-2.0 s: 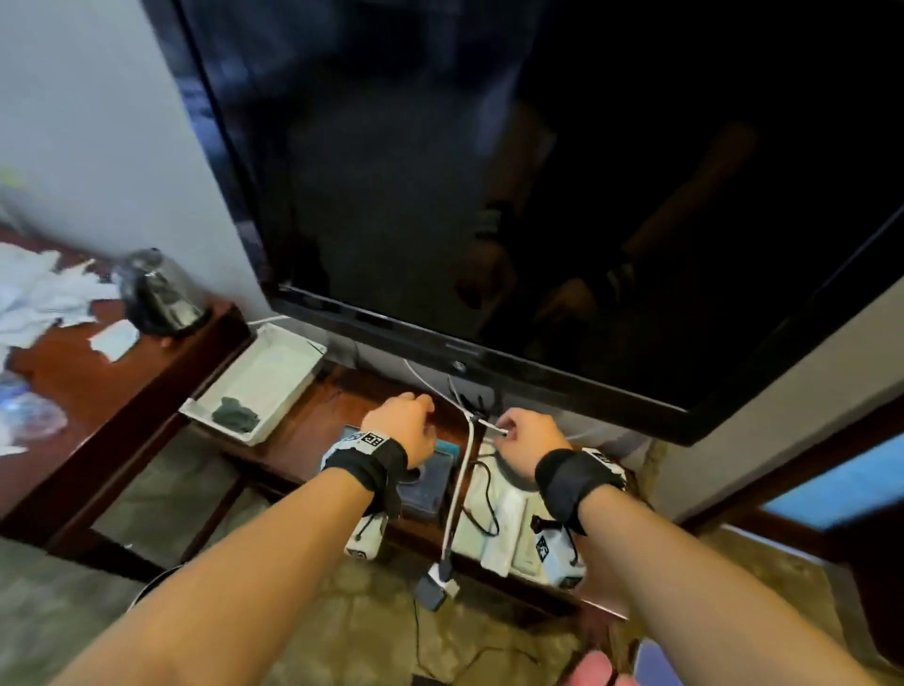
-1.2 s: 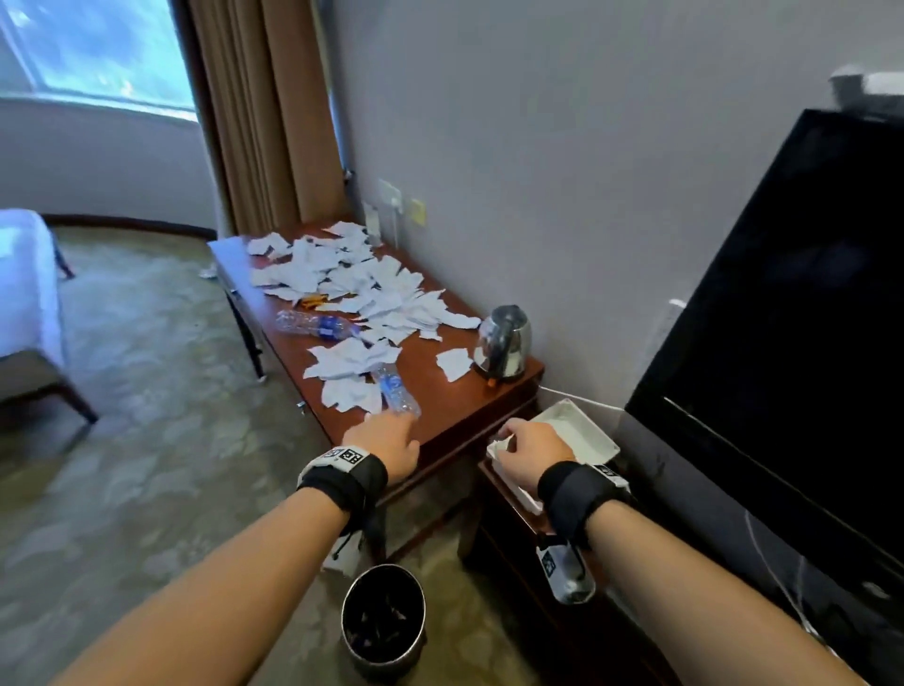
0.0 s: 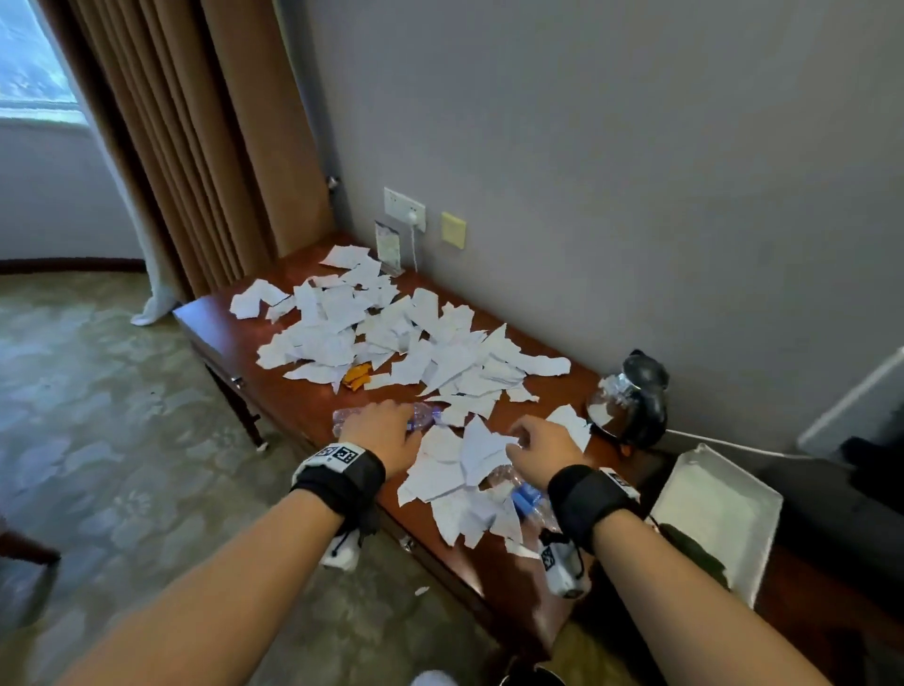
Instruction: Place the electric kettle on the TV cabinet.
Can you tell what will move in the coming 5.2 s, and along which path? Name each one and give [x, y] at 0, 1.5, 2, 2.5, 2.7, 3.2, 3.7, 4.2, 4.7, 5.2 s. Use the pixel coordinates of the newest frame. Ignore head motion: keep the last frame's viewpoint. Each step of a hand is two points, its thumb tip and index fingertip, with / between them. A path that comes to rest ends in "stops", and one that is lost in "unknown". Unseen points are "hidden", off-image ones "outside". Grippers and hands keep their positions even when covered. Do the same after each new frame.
steel electric kettle: [629, 403] [586, 346] [485, 299] [426, 284] [428, 286] [437, 277] [454, 331] [533, 526] outside outside
clear acrylic sign holder: [388, 248] [388, 248] [388, 248] [388, 248] [395, 252] [404, 244] [424, 304] [500, 451] [727, 672] outside
left hand: [421, 429]/[414, 416] [465, 298]/[471, 296] [395, 251]/[400, 245] [378, 238]/[397, 221] [378, 238]/[394, 234] [392, 221]/[408, 225] [424, 274]/[434, 279] [496, 415]/[510, 423] [751, 642]/[788, 673] outside
right hand: [511, 444]/[511, 431] [578, 357]/[580, 353] [483, 308]/[484, 303] [419, 289]/[422, 284] [419, 291]/[423, 289] [425, 286]/[431, 284] [437, 355]/[443, 348] [511, 586]/[523, 590] outside outside

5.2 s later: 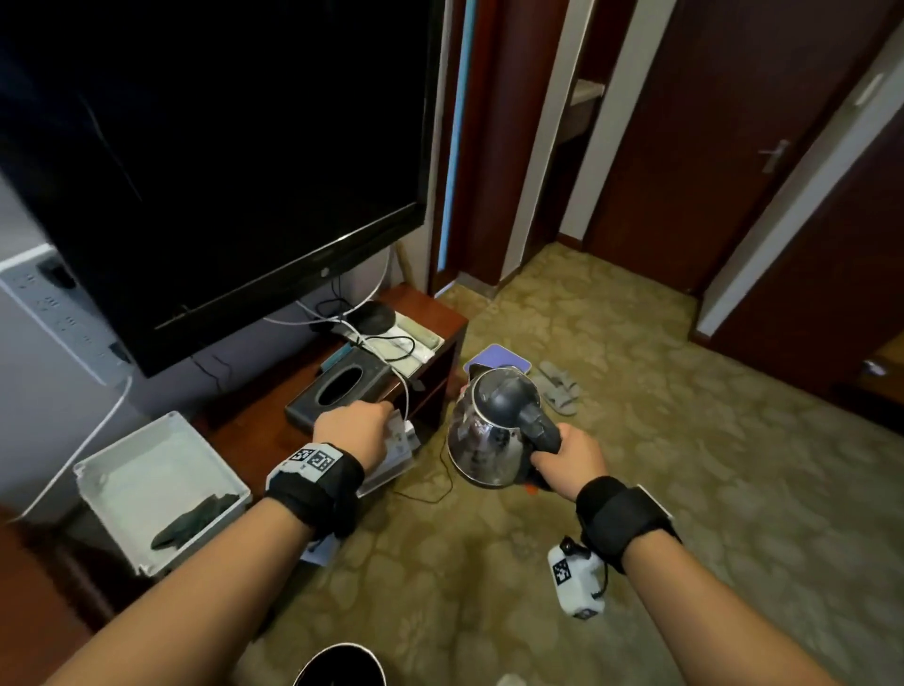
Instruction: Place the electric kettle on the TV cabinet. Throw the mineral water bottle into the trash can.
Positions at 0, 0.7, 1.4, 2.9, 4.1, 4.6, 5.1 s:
steel electric kettle: [497, 427] [480, 302] [438, 269] [410, 277] stops
clear acrylic sign holder: [391, 451] [429, 328] [406, 279] [442, 277] [439, 281] hidden hidden
left hand: [373, 427]/[390, 415] [422, 308]/[417, 305] [399, 270]/[392, 272] [438, 273]/[436, 275] [423, 285]/[408, 280] [382, 314]/[366, 316] [290, 527]/[258, 548]
right hand: [540, 460]/[540, 454] [509, 315]/[509, 309] [459, 276]/[456, 272] [464, 290]/[461, 283] [454, 288]/[454, 288] [408, 298]/[409, 297] [305, 437]/[304, 438]

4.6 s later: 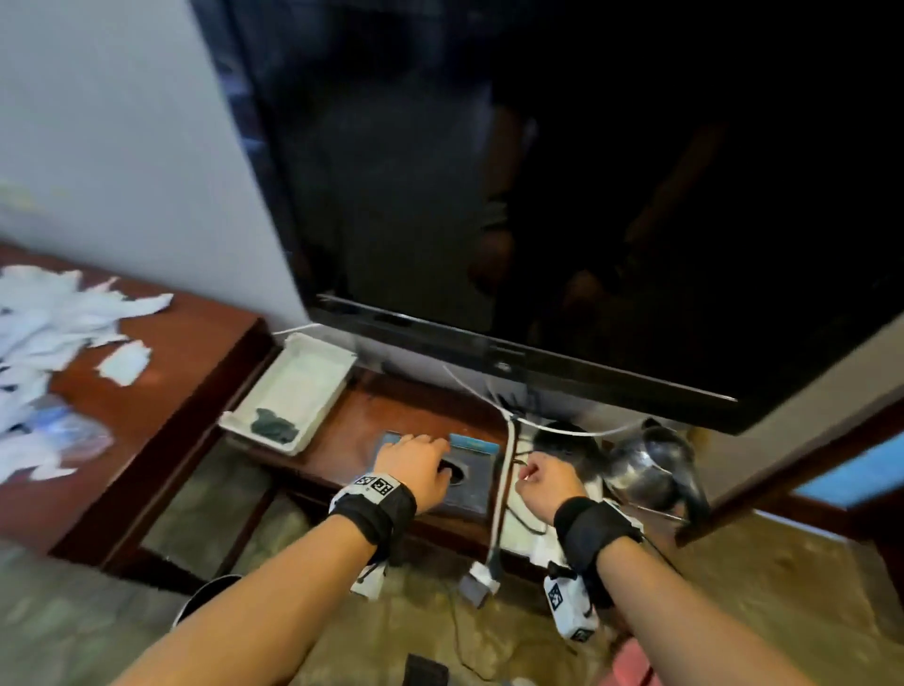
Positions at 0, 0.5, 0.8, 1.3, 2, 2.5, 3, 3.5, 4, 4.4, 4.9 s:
water bottle with light blue label: [64, 427] [64, 427] [64, 427] [64, 427] hidden hidden hidden [43, 433] [42, 365] outside outside
left hand: [450, 465]/[446, 447] [22, 511]/[28, 491] outside outside outside outside outside outside outside outside outside
right hand: [521, 486]/[520, 488] [158, 470]/[160, 469] outside outside outside outside outside/[4, 375] [18, 421]/[55, 401] outside/[31, 355] outside outside

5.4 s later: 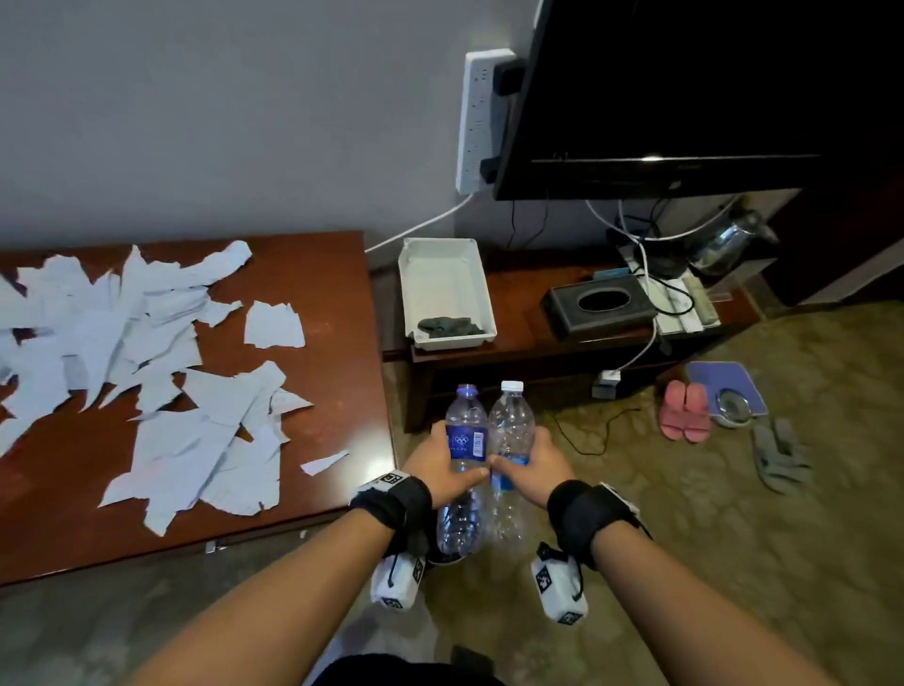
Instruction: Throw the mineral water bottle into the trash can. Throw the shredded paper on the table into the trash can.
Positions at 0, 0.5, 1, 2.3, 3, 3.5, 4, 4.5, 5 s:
water bottle with dark blue label: [462, 467] [481, 464] [471, 533] [430, 501] [430, 498] [439, 506] [439, 506] hidden hidden
water bottle with light blue label: [510, 463] [516, 463] [495, 526] [444, 500] [448, 492] [464, 513] [464, 513] [464, 513] hidden
left hand: [489, 470]/[457, 427] [495, 467]/[461, 437] [491, 533]/[458, 520] [435, 507]/[414, 493] [434, 503]/[418, 496] [471, 505]/[458, 495] [458, 465]/[437, 446] [278, 477]/[274, 446] [172, 494]/[168, 466]
right hand: [494, 458]/[522, 435] [504, 460]/[524, 428] [490, 518]/[492, 503] [438, 505]/[447, 499] [444, 490]/[456, 495] [477, 490]/[478, 477] [479, 429]/[472, 409] [314, 476]/[312, 440] [265, 439]/[265, 413]

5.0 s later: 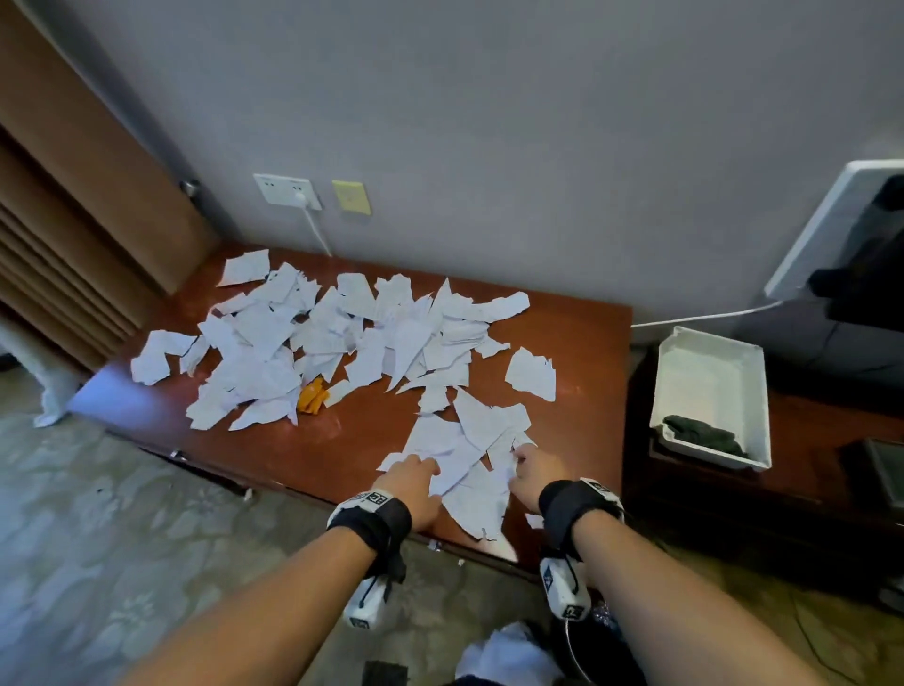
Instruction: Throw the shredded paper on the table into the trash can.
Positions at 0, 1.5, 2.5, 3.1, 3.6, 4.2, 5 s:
bunch of torn white paper: [463, 455] [481, 482] [494, 439] [492, 453] [470, 437] [479, 445] [492, 442]
left hand: [440, 493]/[438, 466] [419, 474]/[442, 436] [441, 409]/[465, 381] [440, 417]/[451, 393] [414, 391]/[419, 387] [445, 382]/[455, 373] [443, 396]/[448, 398]
right hand: [513, 479]/[515, 454] [477, 488]/[491, 458] [529, 461]/[520, 434] [540, 466]/[536, 451] [549, 394]/[556, 383] [524, 394]/[527, 388] [546, 410]/[530, 407]

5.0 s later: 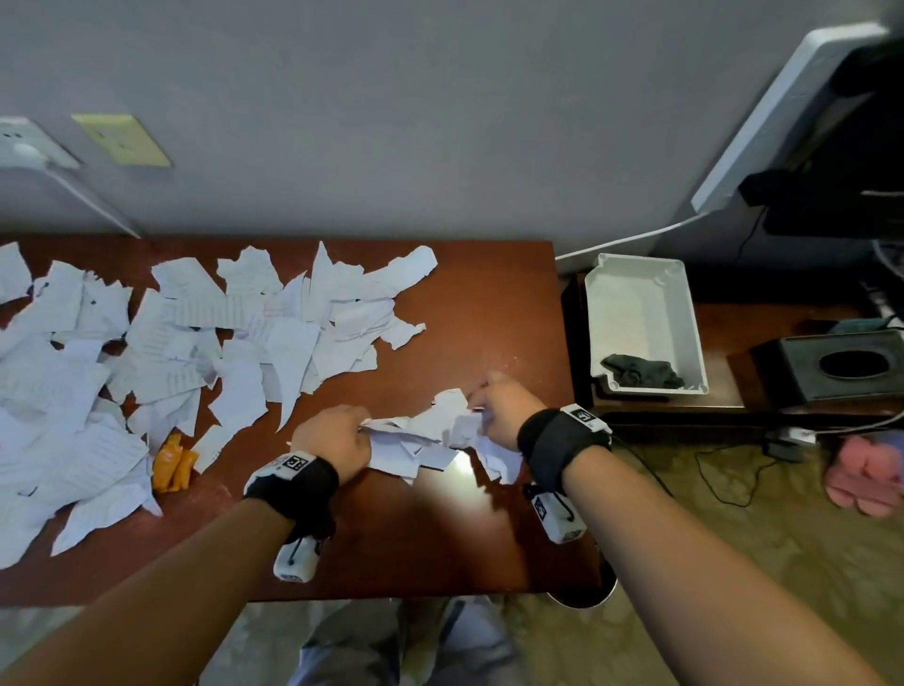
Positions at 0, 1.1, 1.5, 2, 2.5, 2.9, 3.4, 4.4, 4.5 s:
bunch of torn white paper: [431, 436] [426, 494] [485, 517] [632, 564] [676, 597] [596, 567] [561, 555] [558, 567] [558, 567]
left hand: [362, 427]/[368, 424] [354, 508]/[363, 503] [398, 525]/[412, 518] [571, 581]/[571, 575] [664, 619]/[646, 613] [571, 578]/[571, 573] [557, 564]/[552, 557] [549, 571]/[546, 562] [549, 570]/[546, 562]
right hand: [494, 411]/[472, 407] [500, 484]/[501, 471] [589, 513]/[576, 515] [701, 560]/[698, 561] [717, 589]/[711, 578] [615, 564]/[616, 570] [557, 560]/[562, 552] [568, 583]/[563, 572] [567, 585]/[565, 577]

